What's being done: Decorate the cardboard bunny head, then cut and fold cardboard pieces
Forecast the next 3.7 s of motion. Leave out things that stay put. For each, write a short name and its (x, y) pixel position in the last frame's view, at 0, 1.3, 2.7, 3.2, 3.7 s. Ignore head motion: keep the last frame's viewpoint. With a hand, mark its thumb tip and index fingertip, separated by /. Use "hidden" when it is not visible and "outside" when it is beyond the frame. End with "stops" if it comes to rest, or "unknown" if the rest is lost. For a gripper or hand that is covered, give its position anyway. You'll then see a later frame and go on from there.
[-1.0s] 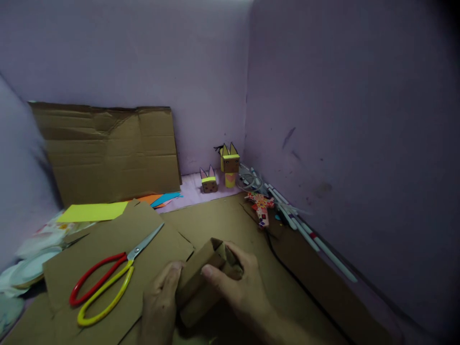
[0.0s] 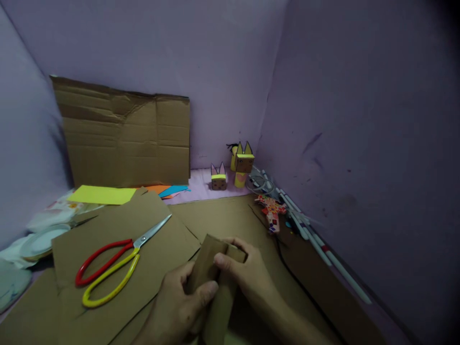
creased cardboard piece with rolled ends: (216, 286) (193, 265) (206, 263) (206, 262) (203, 261)
left hand: (217, 281)/(216, 274) (185, 247)/(189, 244) (178, 238)/(184, 232) (178, 237)/(184, 233) (179, 234)/(185, 236)
right hand: (213, 260)/(216, 249) (216, 254)/(218, 231) unknown

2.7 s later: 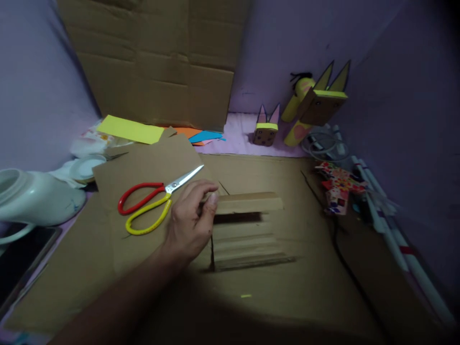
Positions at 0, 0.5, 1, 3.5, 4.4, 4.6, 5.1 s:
creased cardboard piece with rolled ends: (246, 232) (246, 232) (240, 227) (237, 235) (232, 230) (233, 228) (237, 228)
left hand: (213, 196)/(219, 190) (213, 196)/(219, 191) (214, 191)/(219, 193) (235, 244)/(237, 198) (229, 230)/(236, 201) (218, 214)/(231, 202) (202, 241)/(231, 241)

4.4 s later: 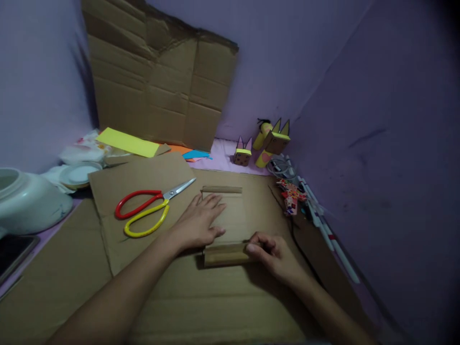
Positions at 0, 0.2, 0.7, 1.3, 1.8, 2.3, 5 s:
creased cardboard piece with rolled ends: (224, 228) (225, 225) (228, 226) (231, 223) (230, 220) (228, 217) (238, 242)
left hand: (221, 229)/(226, 206) (214, 215)/(222, 206) (200, 239)/(224, 236) (207, 227)/(216, 230) (204, 222)/(212, 227) (202, 223)/(206, 228) (218, 245)/(215, 260)
right hand: (247, 245)/(253, 255) (241, 236)/(246, 244) (241, 226)/(243, 235) (259, 234)/(247, 226) (256, 228)/(247, 229) (254, 230)/(249, 230) unknown

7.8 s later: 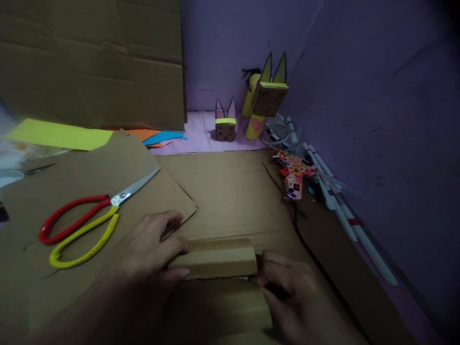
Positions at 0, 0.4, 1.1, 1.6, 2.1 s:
creased cardboard piece with rolled ends: (219, 286) (223, 289) (223, 296) (221, 294) (217, 293)
left hand: (183, 263)/(184, 254) (184, 269)/(177, 287) unknown
right hand: (263, 284)/(268, 301) (263, 285)/(264, 301) (264, 284)/(268, 296) (265, 283)/(261, 291) (260, 281)/(256, 288)

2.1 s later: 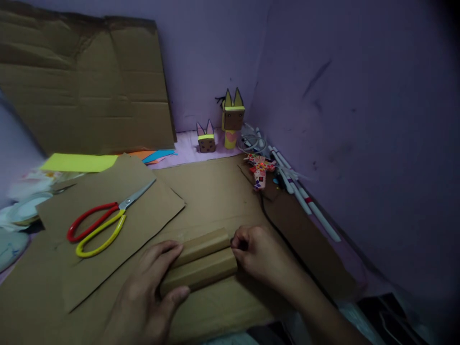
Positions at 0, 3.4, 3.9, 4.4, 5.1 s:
right hand: (236, 251)/(232, 256) (233, 250)/(227, 252) (239, 249)/(227, 257) (240, 253)/(228, 256) (238, 252)/(232, 266)

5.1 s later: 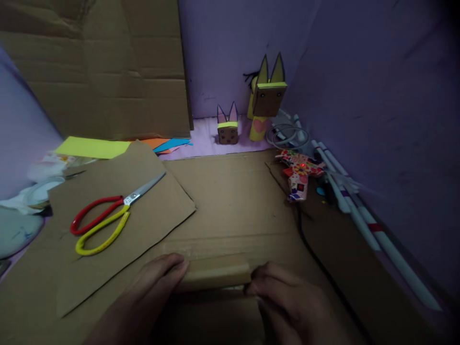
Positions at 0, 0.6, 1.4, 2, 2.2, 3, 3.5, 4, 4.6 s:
creased cardboard piece with rolled ends: (214, 297) (214, 301) hidden hidden (203, 291) (181, 308) (201, 297) (195, 298) (197, 298)
left hand: (172, 316)/(185, 266) (184, 330)/(187, 273) unknown
right hand: (261, 293)/(251, 311) (263, 298)/(254, 310) (282, 276)/(268, 268) (289, 275)/(278, 268) (301, 287)/(279, 258) (197, 318)/(187, 266) (219, 307)/(198, 266) (210, 310)/(192, 266) (213, 310)/(190, 268)

